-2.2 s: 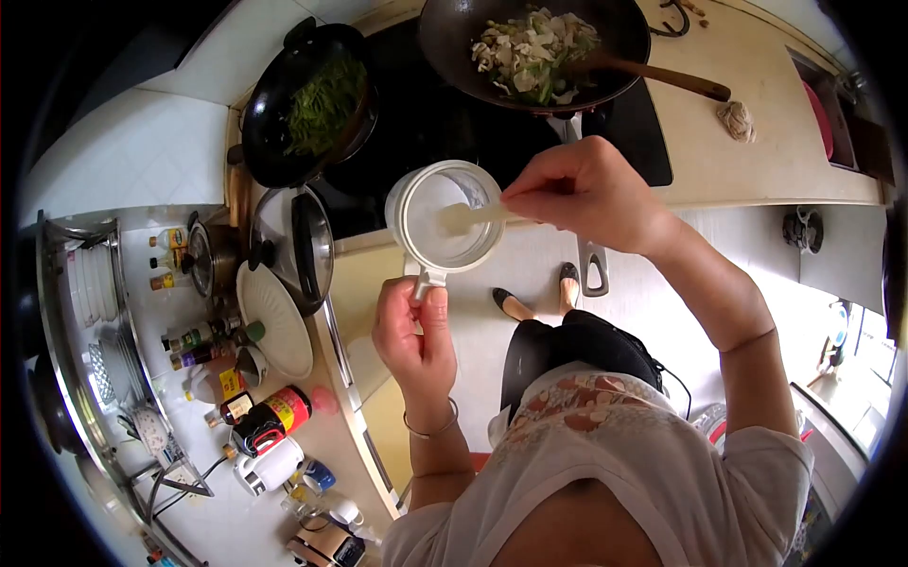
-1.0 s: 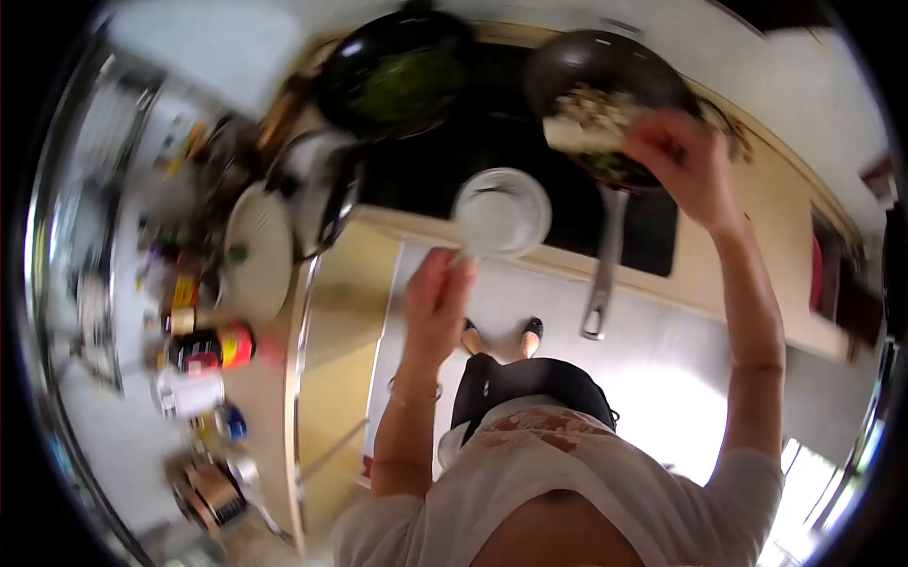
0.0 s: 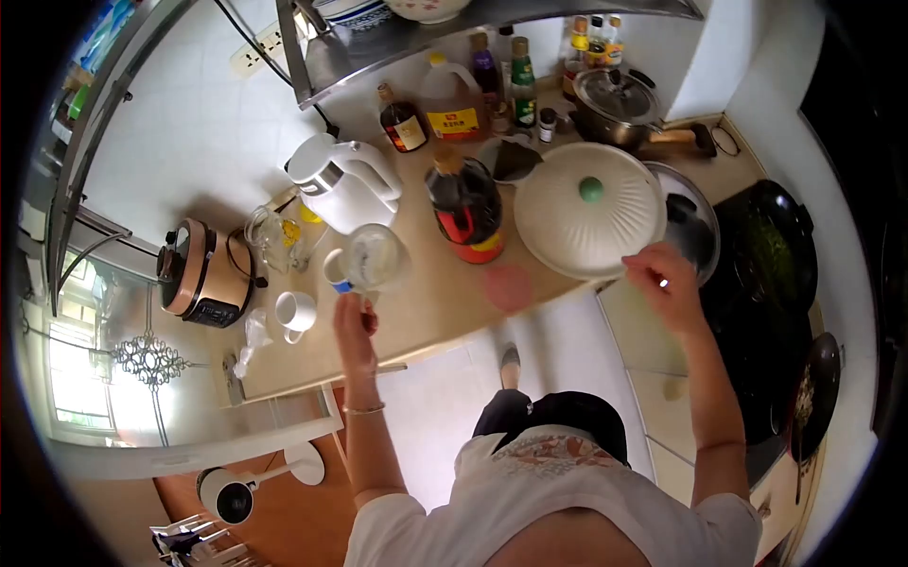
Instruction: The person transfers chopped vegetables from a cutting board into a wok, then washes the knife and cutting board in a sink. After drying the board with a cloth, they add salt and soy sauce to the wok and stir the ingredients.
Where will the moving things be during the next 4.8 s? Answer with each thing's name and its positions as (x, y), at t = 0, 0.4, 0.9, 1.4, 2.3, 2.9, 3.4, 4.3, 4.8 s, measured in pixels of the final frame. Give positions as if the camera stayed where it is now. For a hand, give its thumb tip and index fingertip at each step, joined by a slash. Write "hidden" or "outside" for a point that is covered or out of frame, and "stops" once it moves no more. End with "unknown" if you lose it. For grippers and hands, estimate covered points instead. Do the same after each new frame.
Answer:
clear plastic salt container with handle: (373, 258) (412, 204) (438, 158) (439, 152) (446, 152) stops
round pink lid: (506, 288) (506, 288) (506, 288) (500, 282) (442, 139) stops
large soy sauce bottle with red handle: (465, 207) (465, 207) (465, 207) (465, 207) (465, 207) (465, 207) (468, 206) (458, 208) (417, 242)
golden bottle cap: (447, 160) (447, 160) (447, 160) (447, 160) (447, 160) (447, 160) (444, 159) (476, 118) hidden
left hand: (352, 293)/(364, 305) (404, 230)/(412, 239) (433, 181)/(434, 192) (427, 164)/(429, 173) (427, 158)/(434, 161) (415, 174)/(422, 173) (475, 227)/(451, 219) (459, 224)/(443, 208) (401, 253)/(382, 236)
right hand: (635, 273)/(633, 263) (570, 254)/(567, 246) (532, 220)/(531, 213) (495, 303)/(506, 267) (443, 155)/(439, 129) (442, 121)/(447, 109) (443, 177)/(458, 159) (474, 137)/(465, 117) (498, 293)/(504, 282)

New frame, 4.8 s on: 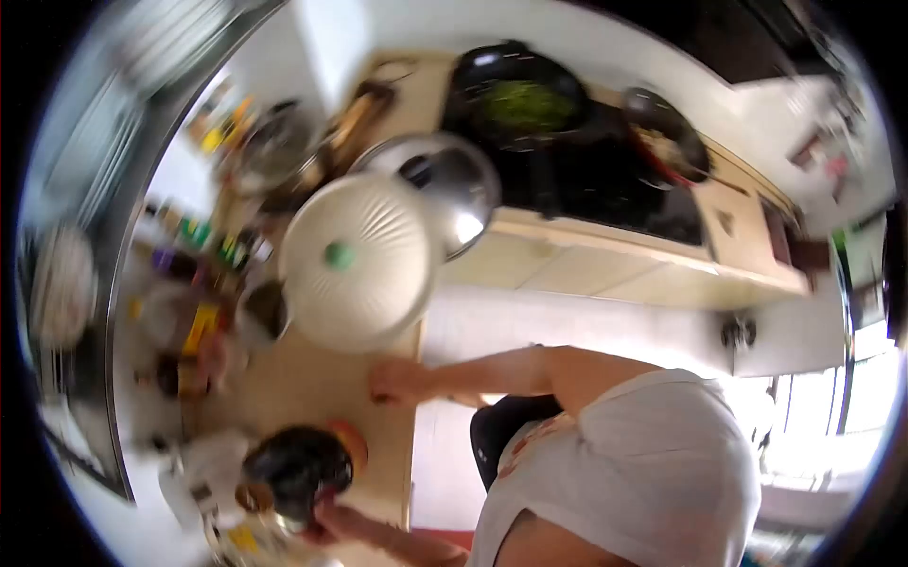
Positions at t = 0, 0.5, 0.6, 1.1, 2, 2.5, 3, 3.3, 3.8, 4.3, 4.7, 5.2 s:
large soy sauce bottle with red handle: (302, 471) (487, 393) (549, 349) (680, 214) (682, 176) stops
wooden spatula: (714, 179) (714, 179) (714, 179) (700, 177) (714, 182) (698, 189) (696, 185) (694, 185) stops
left hand: (310, 501)/(285, 506) (470, 427)/(432, 413) (545, 383)/(515, 365) (697, 225)/(683, 193) (691, 176)/(678, 162) stops
right hand: (387, 406)/(379, 395) (691, 236)/(700, 223) (731, 219)/(738, 208) (734, 195)/(730, 173) (749, 193)/(741, 182) (742, 201)/(730, 198) (741, 200)/(728, 196) (738, 200)/(726, 196) (736, 199)/(723, 196) stops

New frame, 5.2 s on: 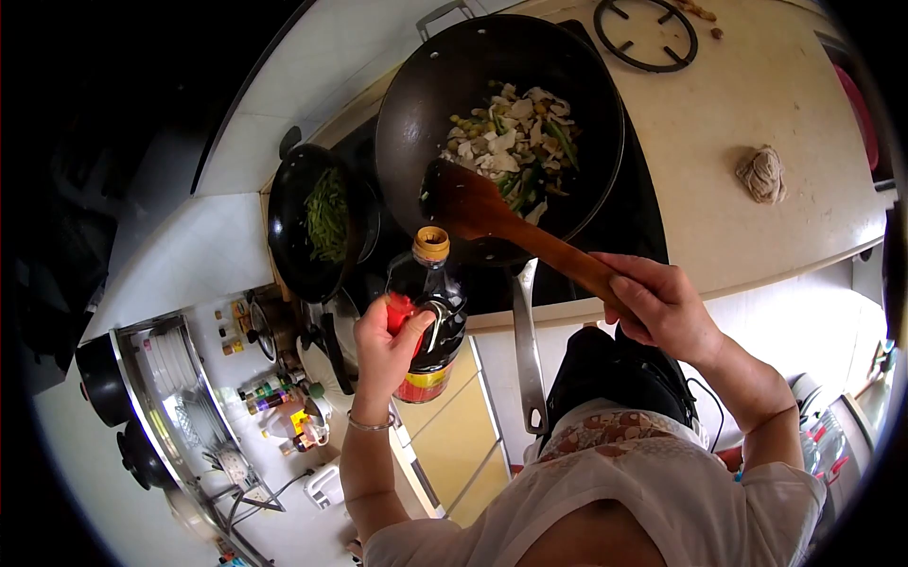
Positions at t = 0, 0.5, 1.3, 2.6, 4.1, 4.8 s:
large soy sauce bottle with red handle: (427, 313) (423, 313) (420, 311) (426, 329) (432, 312) (415, 329)
wooden spatula: (528, 238) (526, 237) (531, 229) (563, 213) (543, 240) (535, 183)
left hand: (429, 314)/(413, 308) (425, 310)/(410, 307) (422, 310)/(407, 307) (426, 330)/(410, 328) (436, 307)/(420, 301) (414, 337)/(396, 335)
right hand: (620, 279)/(593, 262) (616, 280)/(590, 261) (623, 270)/(597, 254) (647, 259)/(625, 236) (626, 286)/(599, 267) (616, 223)/(603, 187)

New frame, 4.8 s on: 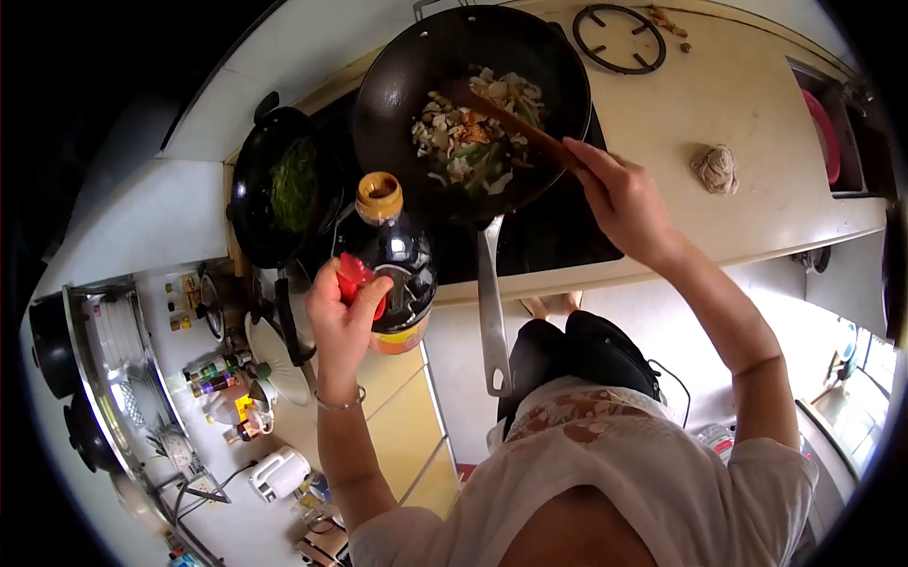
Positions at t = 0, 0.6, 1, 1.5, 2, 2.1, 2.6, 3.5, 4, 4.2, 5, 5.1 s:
large soy sauce bottle with red handle: (386, 266) (362, 316) (346, 392) (334, 424) (337, 442) (333, 443) (335, 499) (302, 503) (275, 478) (268, 468) (207, 447) (197, 438)
golden bottle cap: hidden (321, 429) (321, 429) (321, 429) (321, 429) (321, 429) (321, 429) (261, 496) (242, 492) (238, 471) (183, 426) (175, 420)
wooden spatula: (518, 125) (536, 202) (471, 105) (491, 160) (522, 162) (526, 178) stops
left hand: (385, 274)/(366, 273) (361, 348)/(341, 340) (332, 425)/(311, 406) (326, 460)/(310, 435) (331, 474)/(307, 459) (342, 475)/(316, 468) (338, 518)/(332, 514) (303, 517)/(304, 515) (278, 489)/(277, 488) (271, 478)/(272, 479) (214, 428)/(220, 441) (206, 417)/(210, 430)
right hand: (585, 173)/(574, 142) (598, 216)/(565, 193) (521, 129)/(477, 105) (548, 166)/(537, 157) (586, 185)/(563, 162) (589, 198)/(559, 169) (305, 366)/(288, 364) (263, 500)/(254, 493) (245, 495)/(238, 493) (242, 478)/(233, 469) (189, 447)/(181, 440) (182, 439)/(174, 437)

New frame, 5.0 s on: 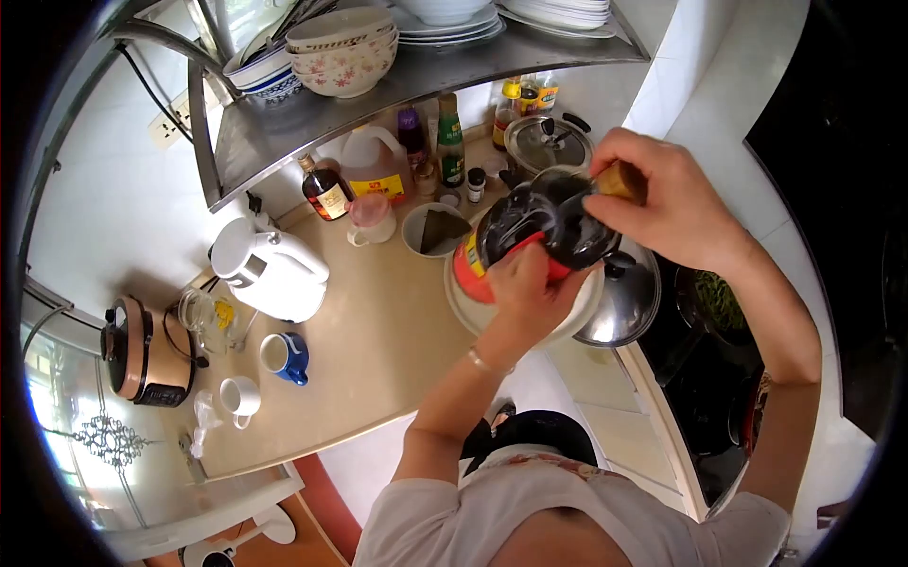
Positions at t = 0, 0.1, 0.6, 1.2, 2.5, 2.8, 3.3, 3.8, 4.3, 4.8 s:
large soy sauce bottle with red handle: (536, 230) (535, 189) (518, 111) (518, 123) hidden (491, 122) stops
golden bottle cap: (620, 184) (620, 158) (587, 114) (542, 107) hidden hidden hidden hidden hidden hidden
seasoning shaker with yellow lid: hidden hidden (426, 174) (426, 174) (426, 174) (426, 174) (553, 212) (780, 319) (729, 530) (730, 524)
left hand: (590, 264)/(551, 268) (588, 230)/(554, 231) (545, 152)/(534, 142) (513, 134)/(502, 121) (507, 117)/(496, 109) (466, 212)/(464, 195) (417, 249)/(416, 238) (594, 278)/(597, 260) (696, 427)/(703, 403) (704, 421)/(710, 409)
right hand: (598, 205)/(610, 176) (595, 171)/(601, 142) (565, 112)/(564, 92) (528, 103)/(529, 86) (499, 84)/(501, 75) (444, 162)/(453, 155) (415, 174)/(418, 172) (788, 337)/(794, 319) (730, 530)/(737, 528) (753, 511)/(768, 503)

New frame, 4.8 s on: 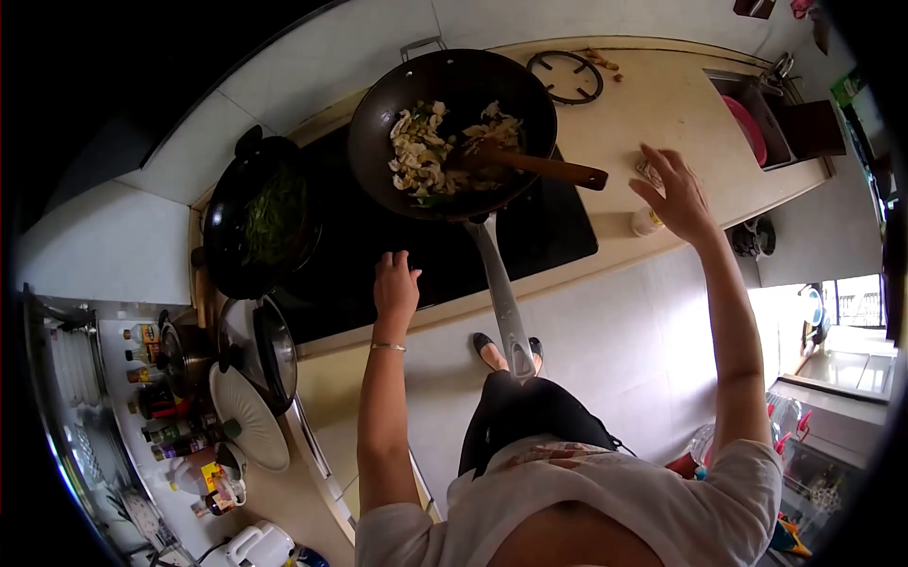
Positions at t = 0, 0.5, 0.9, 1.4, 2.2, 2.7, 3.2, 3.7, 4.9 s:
wooden spatula: (531, 163) (532, 154) (504, 128) (511, 153) (494, 162) (456, 98) (533, 151) (535, 89) (491, 172)
left hand: (416, 269)/(402, 255) (420, 284)/(410, 259) (460, 328)/(484, 303) (504, 314)/(515, 295) stops
right hand: (633, 194)/(640, 151) (591, 166)/(549, 149) (549, 131)/(519, 127) (576, 160)/(537, 151) (561, 168)/(533, 158) (496, 114)/(481, 104) (577, 135)/(557, 136) (565, 87)/(561, 90) (540, 174)/(526, 170)

